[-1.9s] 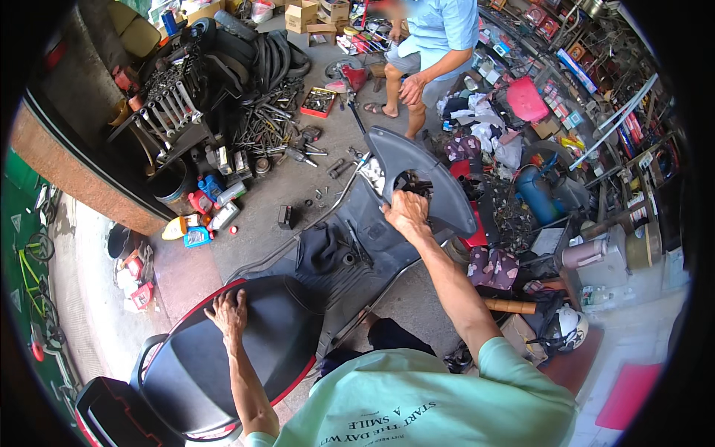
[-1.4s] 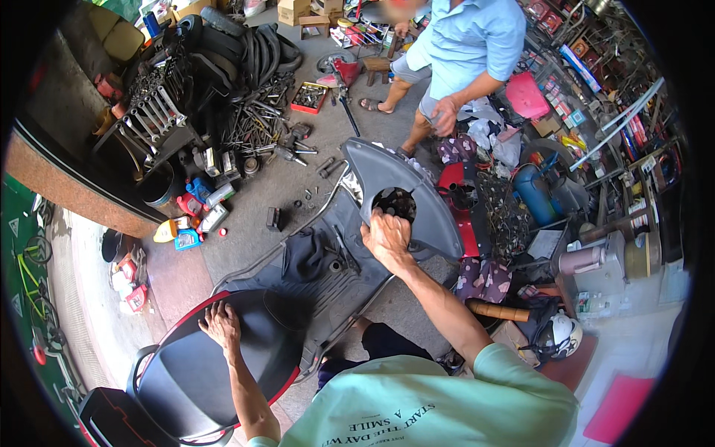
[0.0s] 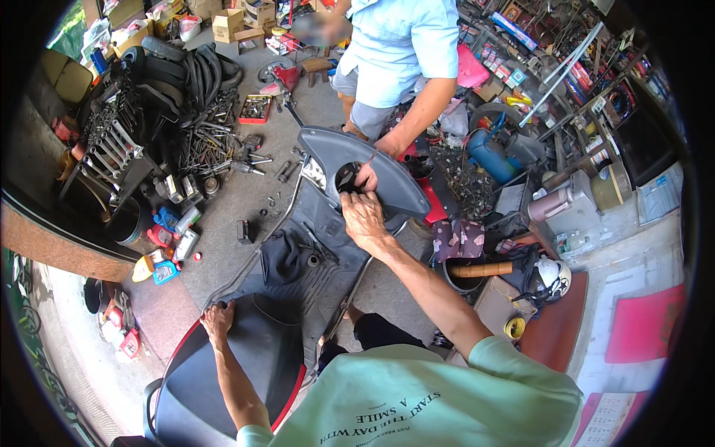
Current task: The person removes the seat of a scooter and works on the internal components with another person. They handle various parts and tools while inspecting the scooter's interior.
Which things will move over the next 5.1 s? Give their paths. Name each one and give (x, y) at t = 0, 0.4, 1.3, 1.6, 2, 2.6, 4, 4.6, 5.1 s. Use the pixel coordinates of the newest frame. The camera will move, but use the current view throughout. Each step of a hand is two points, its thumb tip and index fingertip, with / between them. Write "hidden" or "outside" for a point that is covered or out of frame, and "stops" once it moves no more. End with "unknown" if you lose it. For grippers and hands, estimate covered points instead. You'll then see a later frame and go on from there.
dark cloth rag: (283, 256) (283, 256) (283, 256) (283, 256) (283, 256) (283, 256) (279, 257) (287, 302) (285, 294)
short metal sleeve ring: (314, 260) (314, 260) (314, 260) (314, 260) (314, 260) (314, 260) (314, 260) (314, 260) (295, 271)
left hand: (232, 302)/(223, 307) (233, 301)/(222, 305) (230, 303)/(223, 309) (230, 306)/(223, 309) (228, 307)/(225, 310) (229, 308)/(226, 307) (231, 321)/(224, 319) stops
right hand: (351, 209)/(347, 201) (351, 209)/(347, 200) (337, 206)/(346, 197) (338, 206)/(346, 198) (337, 204)/(345, 196) (338, 199)/(349, 191) (284, 278)/(280, 260) (299, 296)/(298, 286) (302, 262)/(295, 267)

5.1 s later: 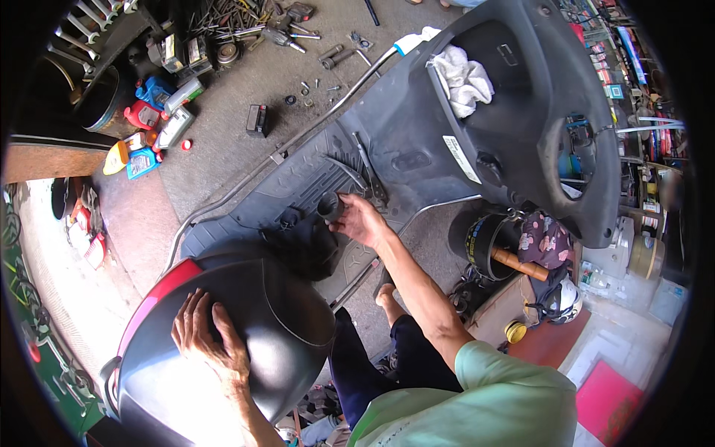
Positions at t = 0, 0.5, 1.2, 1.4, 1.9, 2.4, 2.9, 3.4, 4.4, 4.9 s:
short metal sleeve ring: (328, 206) (341, 219) (347, 205) stops
large metal pliers: (368, 171) (368, 171) (368, 171) (368, 171) (386, 189) (416, 288) (461, 339) (549, 383) (448, 421) (414, 425)
left hand: (214, 308)/(205, 296) (211, 302)/(204, 294) (207, 311)/(198, 301) (208, 312)/(199, 302) (214, 307)/(205, 295) (218, 276)/(211, 275) (384, 297)/(381, 309) (415, 306)/(422, 314) (322, 350)/(343, 359) (301, 345)/(324, 353)
right hand: (343, 195)/(328, 197) (332, 227)/(339, 212) (334, 177)/(339, 160) (338, 178)/(340, 160) (367, 197)/(368, 192) (405, 301)/(404, 289) (418, 348)/(415, 346) (483, 350)/(476, 314) (551, 112)/(559, 118) (558, 163)/(581, 144)

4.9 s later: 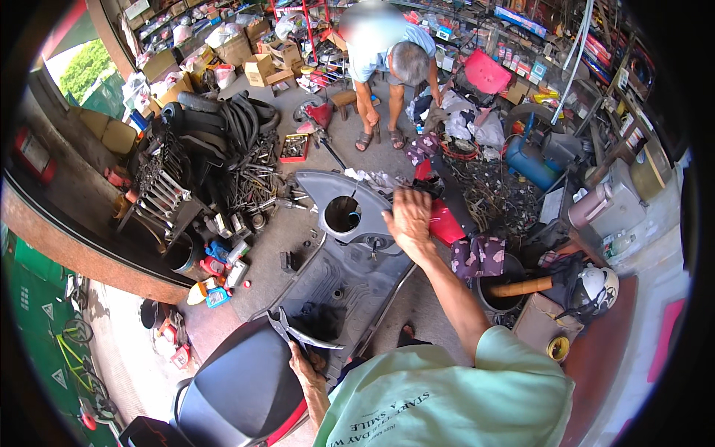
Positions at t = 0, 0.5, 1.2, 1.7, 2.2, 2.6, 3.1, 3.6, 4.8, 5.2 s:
large metal pliers: (292, 333) (284, 340) (307, 324) (334, 318) (342, 285) (353, 284) (348, 282) stops
left hand: (288, 343)/(304, 354) (281, 349)/(301, 360) (299, 330)/(313, 344) (331, 318)/(338, 332) (343, 288)/(345, 299) (359, 287)/(360, 295) (359, 291)/(354, 291) (254, 318)/(241, 311) (270, 384)/(243, 381) (271, 385)/(245, 381)
right hand: (381, 212)/(395, 190) (332, 205)/(333, 183) (377, 235)/(380, 219) (380, 204)/(395, 191) (392, 209)/(404, 194) (397, 214)/(407, 197) (393, 217)/(404, 198) (374, 215)/(389, 199) (356, 221)/(369, 213) (356, 221)/(369, 213)

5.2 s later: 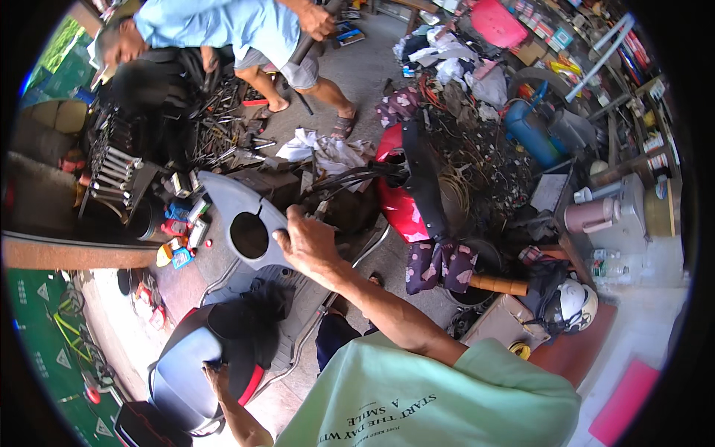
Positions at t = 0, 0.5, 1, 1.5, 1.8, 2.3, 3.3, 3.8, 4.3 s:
left hand: (225, 364)/(203, 359) (231, 361)/(206, 356) (238, 360)/(213, 355) (237, 355)/(217, 352) (235, 354)/(210, 352) (231, 359)/(207, 354) (237, 350)/(205, 351) (238, 347)/(207, 355) (237, 350)/(205, 356)
right hand: (276, 233)/(294, 220) (295, 232)/(317, 207) (308, 230)/(337, 221) (314, 225)/(333, 215) (322, 234)/(331, 220) (308, 256)/(320, 235) (285, 279)/(296, 274) stops

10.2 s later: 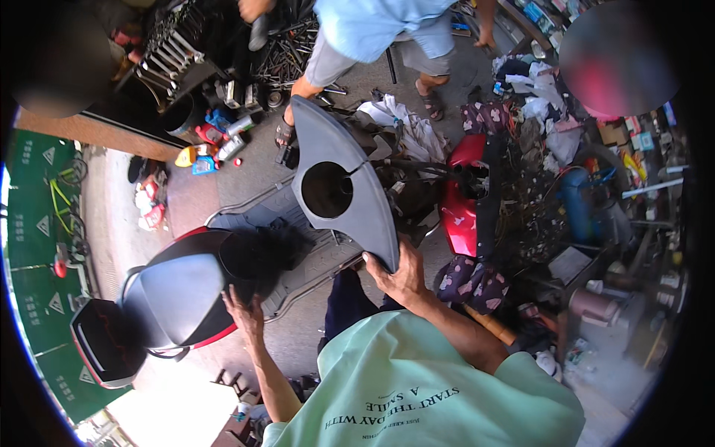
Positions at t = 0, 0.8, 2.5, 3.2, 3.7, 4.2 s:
left hand: (256, 296)/(230, 284) (241, 292)/(211, 280) unknown
right hand: (368, 255)/(382, 241) (380, 204)/(365, 179) (372, 223)/(355, 194) (373, 205)/(357, 180) (383, 213)/(367, 182) (378, 219)/(360, 193)

